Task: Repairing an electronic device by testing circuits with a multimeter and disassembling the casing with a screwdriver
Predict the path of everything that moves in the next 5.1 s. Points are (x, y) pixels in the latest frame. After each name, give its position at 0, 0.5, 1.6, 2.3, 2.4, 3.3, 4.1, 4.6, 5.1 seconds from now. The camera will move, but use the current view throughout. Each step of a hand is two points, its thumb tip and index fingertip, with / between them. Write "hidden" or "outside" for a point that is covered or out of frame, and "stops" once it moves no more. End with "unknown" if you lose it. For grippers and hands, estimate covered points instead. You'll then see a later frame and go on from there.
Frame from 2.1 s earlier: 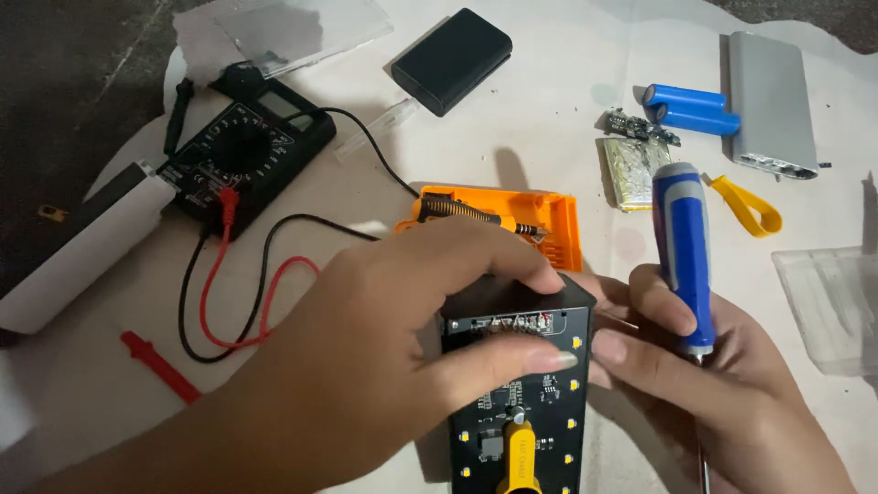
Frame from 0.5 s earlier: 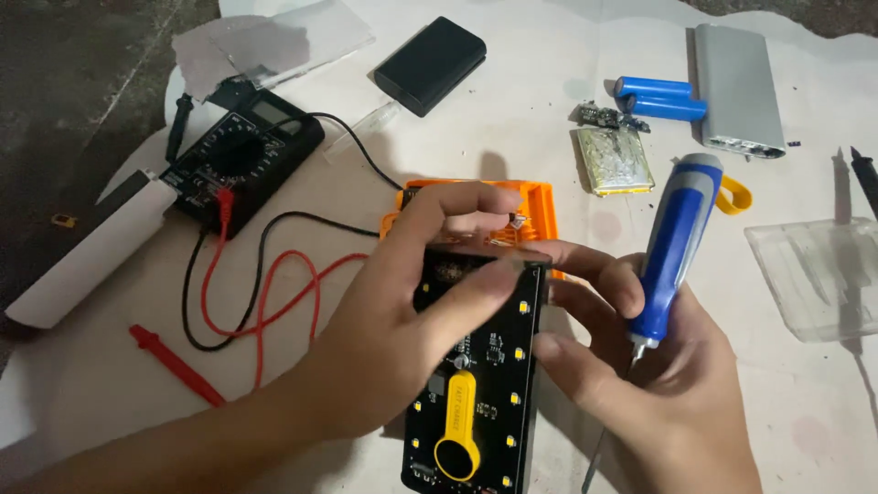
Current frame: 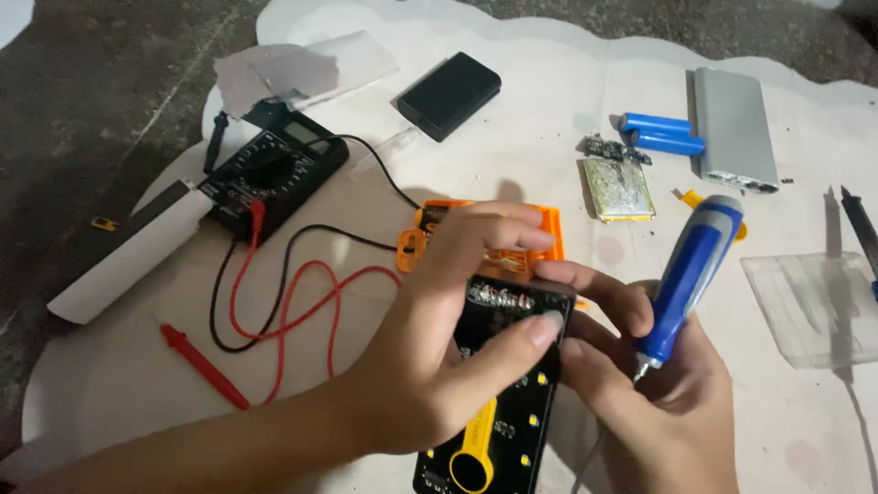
blue and grey screwdriver: (668, 318) (675, 323) (650, 316) (655, 322) (653, 321) (677, 315) (678, 304) (721, 310) (733, 313)
black power bank with exposed circuit board: (494, 391) (492, 387) (484, 394) (484, 384) (484, 380) (506, 414) (502, 443) hidden hidden
left hand: (540, 324)/(545, 248) (525, 347)/(535, 284) (459, 298)/(516, 285) (513, 361)/(544, 301) (512, 352)/(542, 297) (499, 367)/(546, 320) (477, 349)/(564, 332) (557, 344)/(587, 351) (609, 326)/(569, 338)
right hand: (566, 350)/(629, 340) (558, 373)/(636, 355) (554, 367)/(624, 345) (550, 392)/(622, 357) (552, 389)/(618, 349) (588, 374)/(643, 347) (583, 379)/(638, 349) (654, 354)/(650, 371) (655, 331)/(637, 338)

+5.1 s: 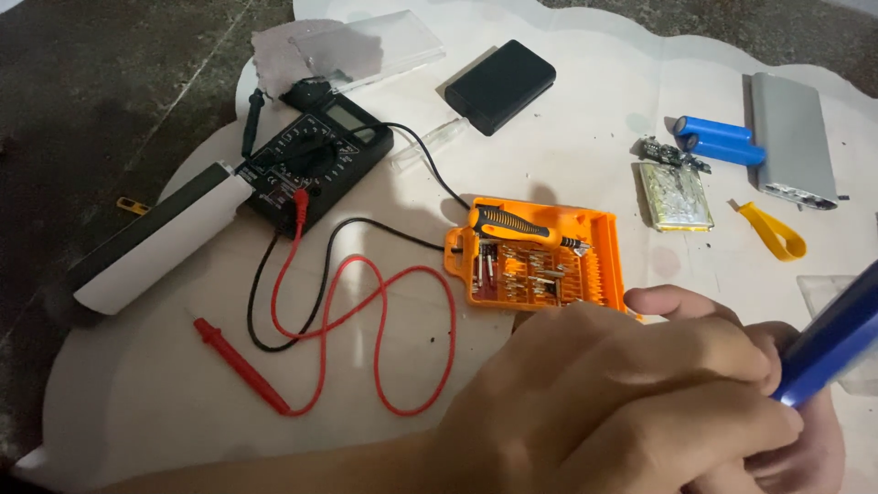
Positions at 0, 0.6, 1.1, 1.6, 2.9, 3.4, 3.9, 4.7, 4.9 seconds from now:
blue and grey screwdriver: (830, 350) (769, 350) (775, 335) (777, 311) (871, 279) (775, 313) (782, 312) (771, 248) (767, 250)
black power bank with exposed circuit board: hidden (593, 420) (583, 426) (582, 426) (570, 458) stops
left hand: (764, 381)/(763, 409) (588, 376)/(671, 283) (619, 397)/(623, 316) (623, 390)/(627, 316) (588, 319)/(588, 313) (608, 363)/(637, 311) (612, 352)/(638, 304) (603, 336)/(632, 301) (604, 336)/(633, 301)
right hand: (732, 361)/(711, 366) (668, 387)/(732, 370) (679, 371)/(727, 352) (755, 302)/(737, 344) (854, 281)/(806, 239) (701, 343)/(691, 270) (694, 329)/(694, 264) (692, 273)/(675, 243) (688, 269)/(674, 236)

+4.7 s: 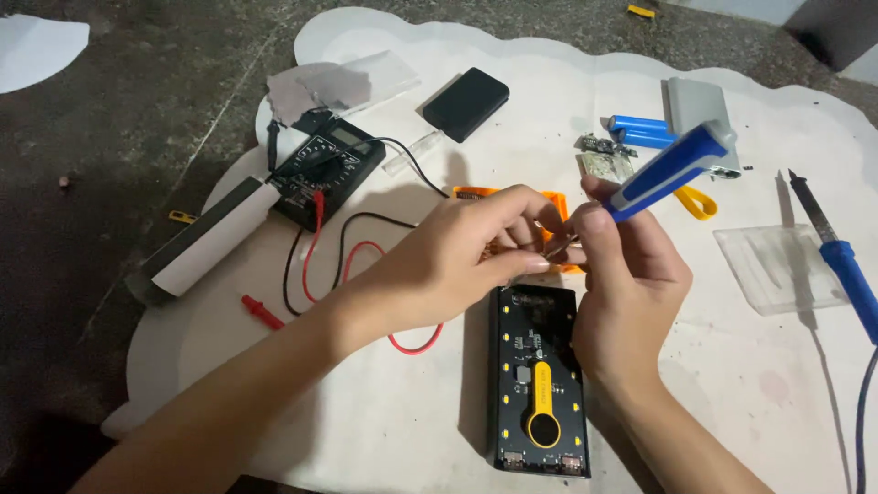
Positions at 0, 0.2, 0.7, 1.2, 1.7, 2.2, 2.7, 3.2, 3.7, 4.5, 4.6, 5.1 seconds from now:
blue and grey screwdriver: (642, 189) (642, 192) (625, 201) (601, 194) (617, 197) (600, 195) (620, 196) (589, 200) (594, 204) (586, 191) (586, 190) (531, 183)
left hand: (540, 262)/(558, 236) (540, 261)/(558, 236) (540, 271)/(551, 267) (539, 274)/(542, 268) (541, 278)/(539, 269) (544, 275)/(521, 270) (551, 279)/(522, 276) (543, 269)/(537, 273) (543, 274)/(531, 276) (548, 274)/(506, 261) (550, 276)/(506, 259) (540, 261)/(510, 249)
right hand: (594, 212)/(587, 197) (592, 211)/(587, 194) (584, 229)/(574, 201) (551, 245)/(579, 232) (569, 233)/(584, 225) (574, 236)/(555, 236) (572, 236)/(572, 207) (508, 340)/(513, 295) (504, 336)/(510, 306) (506, 336)/(496, 298) (509, 337)/(494, 290) (506, 339)/(488, 279)

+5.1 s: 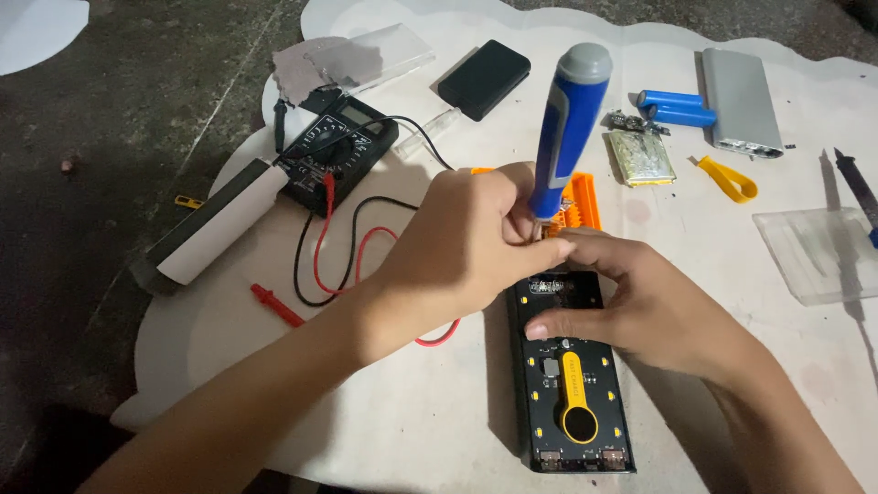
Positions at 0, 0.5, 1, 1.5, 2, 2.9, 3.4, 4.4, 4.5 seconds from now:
blue and grey screwdriver: (557, 162) (537, 152) (461, 129) (595, 135) (637, 157) (621, 162) (581, 121) (482, 93) (484, 85)
left hand: (565, 248)/(533, 234) (582, 246)/(518, 238) (554, 172)/(491, 203) (565, 222)/(581, 215) (573, 230)/(581, 224) (574, 254)/(546, 250) (580, 223)/(547, 215) (505, 157)/(491, 156) (488, 143)/(481, 137)
right hand: (528, 330)/(508, 266) (530, 331)/(514, 265) (526, 318)/(520, 267) (523, 317)/(521, 290) (521, 315)/(527, 297) (523, 314)/(508, 274) (526, 284)/(514, 279) (573, 214)/(584, 216) (572, 217)/(580, 214)

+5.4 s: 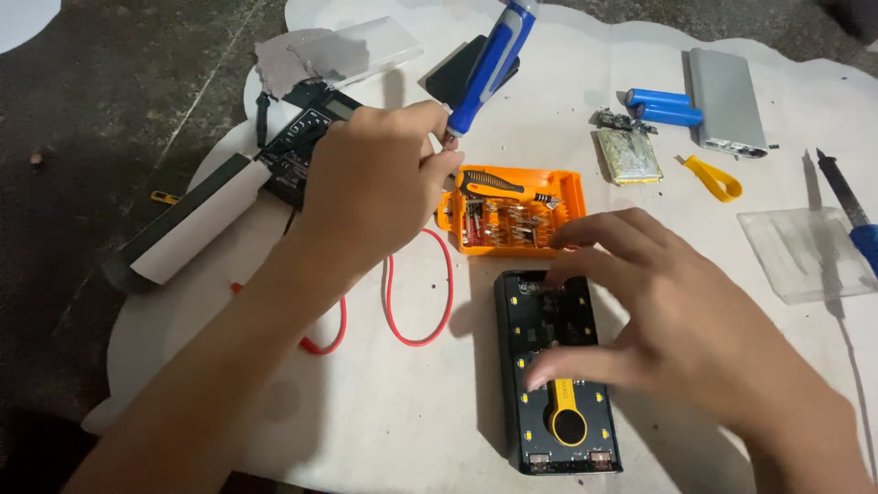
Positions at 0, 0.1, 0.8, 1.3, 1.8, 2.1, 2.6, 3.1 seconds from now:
blue and grey screwdriver: (476, 93) (479, 91) (480, 90) (566, 153) (550, 120) (567, 125) (603, 236) (602, 229)
left hand: (449, 158)/(428, 155) (452, 154)/(434, 152) (456, 146)/(443, 144) (522, 189)/(519, 204) (512, 164)/(517, 169) (523, 174)/(529, 180) (555, 261)/(546, 255) (550, 258)/(545, 259)
right hand: (530, 385)/(548, 287) (511, 396)/(552, 284) (543, 341)/(557, 300) (582, 477)/(562, 361) (574, 460)/(572, 379) (577, 463)/(576, 392) (575, 469)/(576, 424) (575, 469)/(587, 423)

